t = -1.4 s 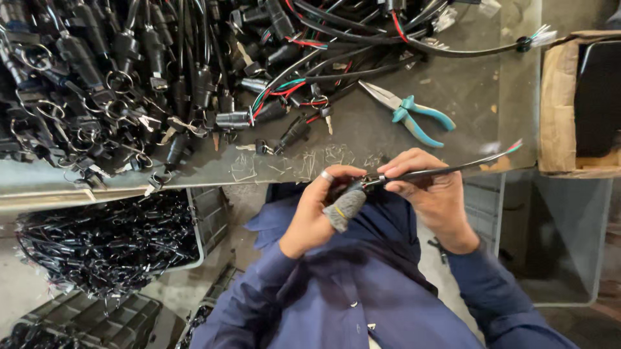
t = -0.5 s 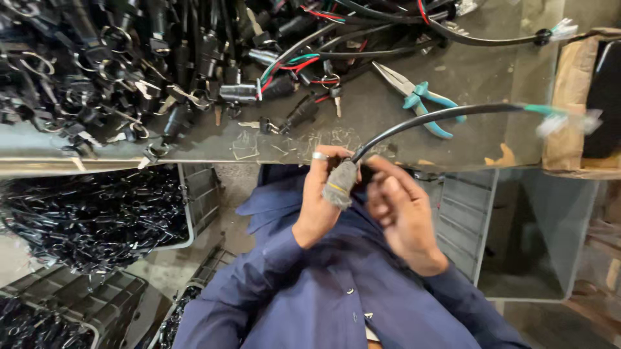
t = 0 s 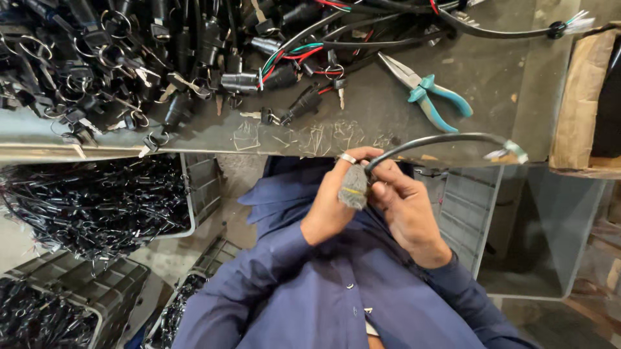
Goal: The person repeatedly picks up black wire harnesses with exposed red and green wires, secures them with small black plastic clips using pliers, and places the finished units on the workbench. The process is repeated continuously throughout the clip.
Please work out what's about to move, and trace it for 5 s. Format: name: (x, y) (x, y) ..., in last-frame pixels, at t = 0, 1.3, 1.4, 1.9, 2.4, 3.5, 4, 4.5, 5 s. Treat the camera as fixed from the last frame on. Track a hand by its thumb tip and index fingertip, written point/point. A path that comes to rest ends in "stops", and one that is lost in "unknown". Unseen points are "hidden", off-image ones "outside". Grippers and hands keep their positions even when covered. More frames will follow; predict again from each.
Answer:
teal-handled long-nose pliers: (421, 88) (398, 195) (393, 191) (382, 185) (380, 188) (377, 197) (408, 117) (413, 101) (419, 85)
black ignition switch wire harness: (403, 147) (428, 197) (422, 188) (375, 129) (381, 136) (399, 166) hidden hidden hidden
black ignition switch wire harness: (464, 27) (464, 27) (464, 27) (464, 27) (464, 27) (464, 27) (464, 27) (450, 131) (443, 186)
left hand: (374, 182)/(377, 155) (373, 211)/(378, 177) (367, 209)/(372, 174) (350, 186)/(346, 174) (336, 187)/(335, 171) (345, 216)/(352, 179) (155, 57)/(122, 9) unknown
right hand: (377, 195)/(373, 176) (399, 199)/(393, 179) (398, 195)/(390, 176) (400, 197)/(386, 174) (387, 198)/(382, 180) (371, 200)/(366, 186) (410, 150)/(426, 119) (542, 107)/(487, 56) outside/(549, 158)

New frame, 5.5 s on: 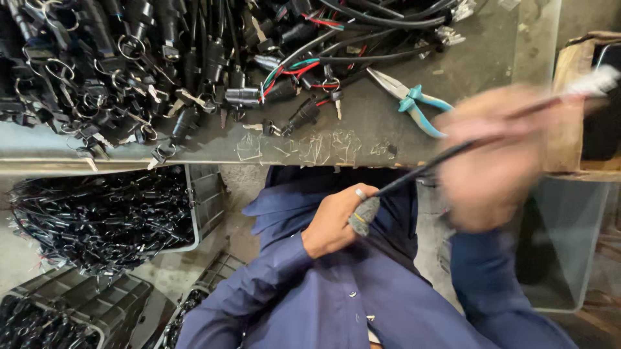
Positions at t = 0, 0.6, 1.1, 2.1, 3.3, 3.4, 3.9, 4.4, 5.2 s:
teal-handled long-nose pliers: (409, 98) (409, 98) (409, 98) (409, 98) (381, 203) (380, 197) (372, 205) (364, 206) (393, 184)
black ignition switch wire harness: (427, 167) (415, 175) (373, 144) (401, 162) (368, 149) (368, 145) (363, 148) (361, 144) hidden
left hand: (373, 213)/(378, 199) (363, 198)/(364, 170) (352, 186)/(344, 166) (348, 179)/(362, 161) (345, 214)/(343, 182) (342, 211)/(341, 183) (339, 208)/(334, 191) (322, 202)/(322, 182) (160, 140)/(119, 86)
right hand: (555, 115)/(516, 121) (377, 188)/(380, 177) (370, 189)/(356, 178) (389, 149)/(406, 129) (394, 219)/(379, 186) (394, 217)/(380, 187) (387, 217)/(373, 196) (366, 220)/(368, 202) (384, 186)/(388, 168)

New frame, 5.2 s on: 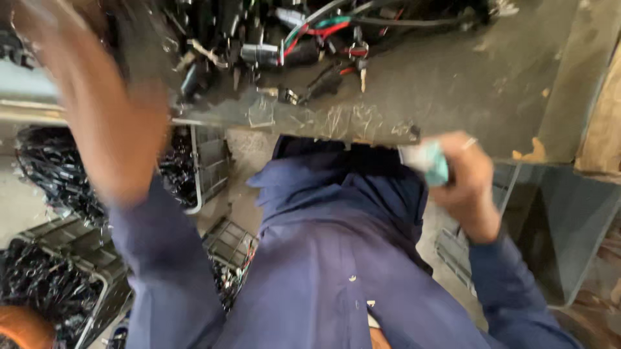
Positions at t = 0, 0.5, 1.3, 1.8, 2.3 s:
teal-handled long-nose pliers: (432, 163) (494, 49) stops
black ignition switch wire harness: hidden outside (475, 161) (468, 140) (458, 141)
left hand: (174, 82)/(128, 8) (222, 37)/(242, 20) (425, 201)/(441, 172) (405, 185)/(407, 172) (406, 182)/(404, 172)
right hand: (414, 163)/(423, 144) (455, 118)/(463, 91) (600, 127)/(556, 94) (554, 117)/(497, 100) (505, 126)/(470, 130)

